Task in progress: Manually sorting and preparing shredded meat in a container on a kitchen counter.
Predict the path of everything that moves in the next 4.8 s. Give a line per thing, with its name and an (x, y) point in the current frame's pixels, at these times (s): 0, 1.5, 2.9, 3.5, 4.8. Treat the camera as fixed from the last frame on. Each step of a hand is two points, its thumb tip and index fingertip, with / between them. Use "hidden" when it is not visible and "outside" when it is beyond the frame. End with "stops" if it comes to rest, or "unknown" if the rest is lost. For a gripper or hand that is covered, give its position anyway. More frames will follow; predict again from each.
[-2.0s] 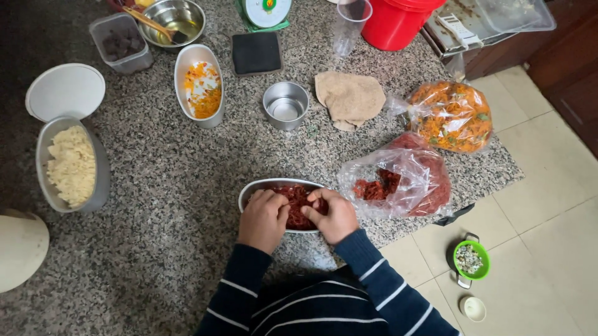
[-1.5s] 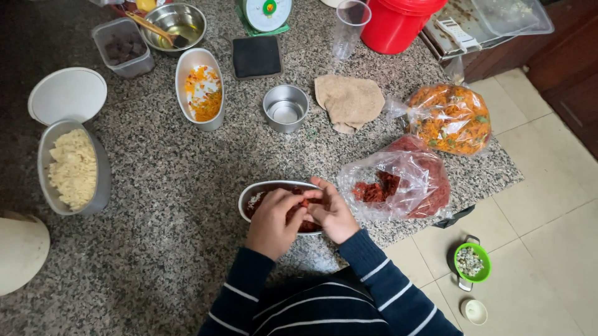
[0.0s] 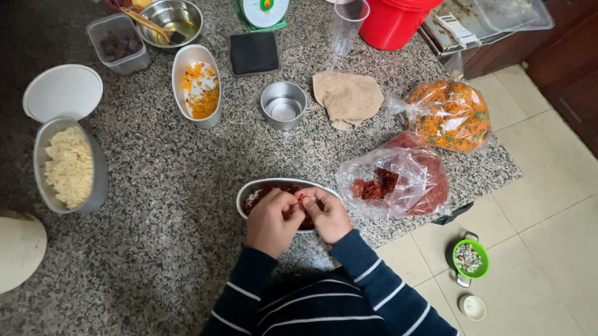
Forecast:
left hand: (297, 207)/(293, 206) (293, 197)/(296, 197) (296, 204)/(297, 205) (284, 204)/(280, 209) (289, 198)/(286, 204)
right hand: (303, 197)/(296, 193) (306, 199)/(304, 189) (298, 208)/(299, 209) (312, 201)/(306, 201) (312, 200)/(308, 194)

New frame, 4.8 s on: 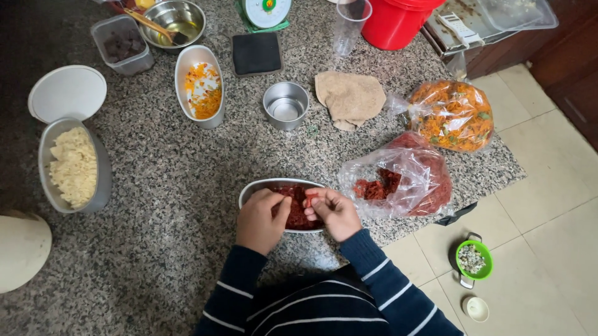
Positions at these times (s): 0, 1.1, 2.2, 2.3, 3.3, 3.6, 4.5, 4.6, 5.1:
left hand: (289, 198)/(286, 204) (292, 197)/(292, 195) (287, 197)/(287, 199) (286, 200)/(289, 197) (284, 202)/(283, 204) (293, 207)/(293, 208) (296, 208)/(289, 206) (300, 205)/(295, 196) (294, 197)/(295, 199)
right hand: (313, 200)/(308, 193) (301, 196)/(297, 191) (307, 202)/(303, 192) (306, 203)/(304, 189) (308, 204)/(301, 200) (300, 208)/(298, 206) (305, 206)/(306, 209) (305, 206)/(306, 209) (298, 203)/(297, 206)

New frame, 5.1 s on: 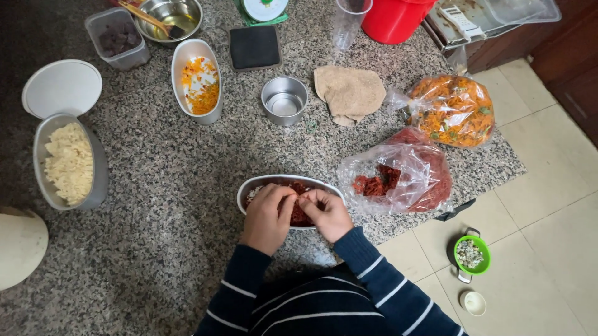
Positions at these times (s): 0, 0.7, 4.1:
red shredded meat: (298, 199) (299, 199) (325, 185)
right hand: (297, 200)/(296, 202) (302, 195)/(299, 207) (328, 187)/(321, 183)

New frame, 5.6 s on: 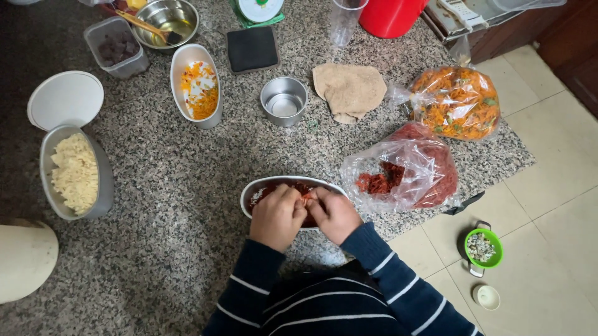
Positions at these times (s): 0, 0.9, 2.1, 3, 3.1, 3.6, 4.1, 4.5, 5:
left hand: (299, 205)/(296, 204) (298, 199)/(299, 202) (296, 202)/(297, 203) (301, 208)/(303, 211) (300, 207)/(301, 212) (298, 201)/(295, 202) (283, 198)/(280, 200) (271, 205)/(264, 209) (284, 202)/(281, 200)
right hand: (309, 204)/(309, 206) (309, 204)/(309, 210) (302, 203)/(307, 205) (309, 204)/(308, 212) (310, 203)/(309, 215) (308, 202)/(308, 211) (309, 208)/(309, 211) (325, 204)/(328, 202) (328, 201)/(322, 198)

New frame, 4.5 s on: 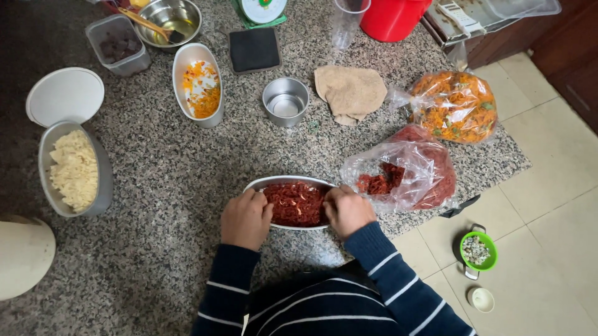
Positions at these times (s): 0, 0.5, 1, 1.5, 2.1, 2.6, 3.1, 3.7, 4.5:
left hand: (270, 205)/(263, 210) (283, 202)/(280, 200) (295, 205)/(298, 193) (269, 201)/(267, 198) (261, 201)/(267, 196) (266, 197)/(269, 194) (292, 200)/(287, 202) (293, 202)/(288, 204) (296, 203)/(292, 205)
right hand: (324, 205)/(327, 203) (327, 202)/(322, 198) (322, 206)/(320, 199) (329, 202)/(329, 198) (336, 192)/(335, 189) (326, 201)/(324, 196) (326, 200)/(315, 189) (371, 192)/(376, 182) (366, 173)/(371, 170)

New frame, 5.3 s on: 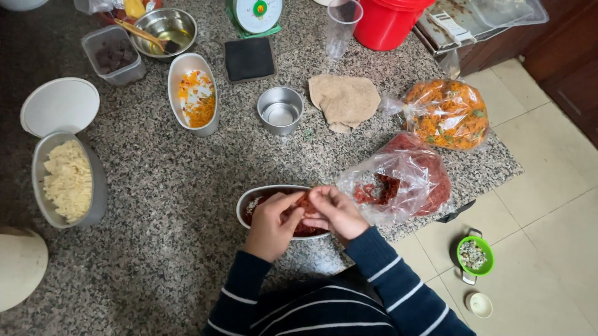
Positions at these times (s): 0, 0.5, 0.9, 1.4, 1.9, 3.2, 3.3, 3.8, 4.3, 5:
clump of red shredded meat: (306, 204) (308, 208) (307, 209) (304, 214) (299, 214) (300, 212) (301, 211) (301, 214) stops
left hand: (304, 207)/(304, 192) (286, 201)/(290, 199) (299, 206)/(298, 199) (286, 199)/(289, 203) (273, 196)/(274, 198) (290, 207)/(288, 205) (293, 207)/(290, 203) (293, 209)/(295, 212) (295, 217)/(292, 218) (294, 216)/(291, 219)
right hand: (313, 192)/(311, 191) (307, 201)/(304, 197) (313, 193)/(299, 193) (296, 212)/(299, 209) (312, 208)/(304, 204) (312, 204)/(307, 203) (311, 206)/(305, 206) (297, 214)/(298, 212) (298, 219)/(299, 219) (299, 217)/(303, 215)

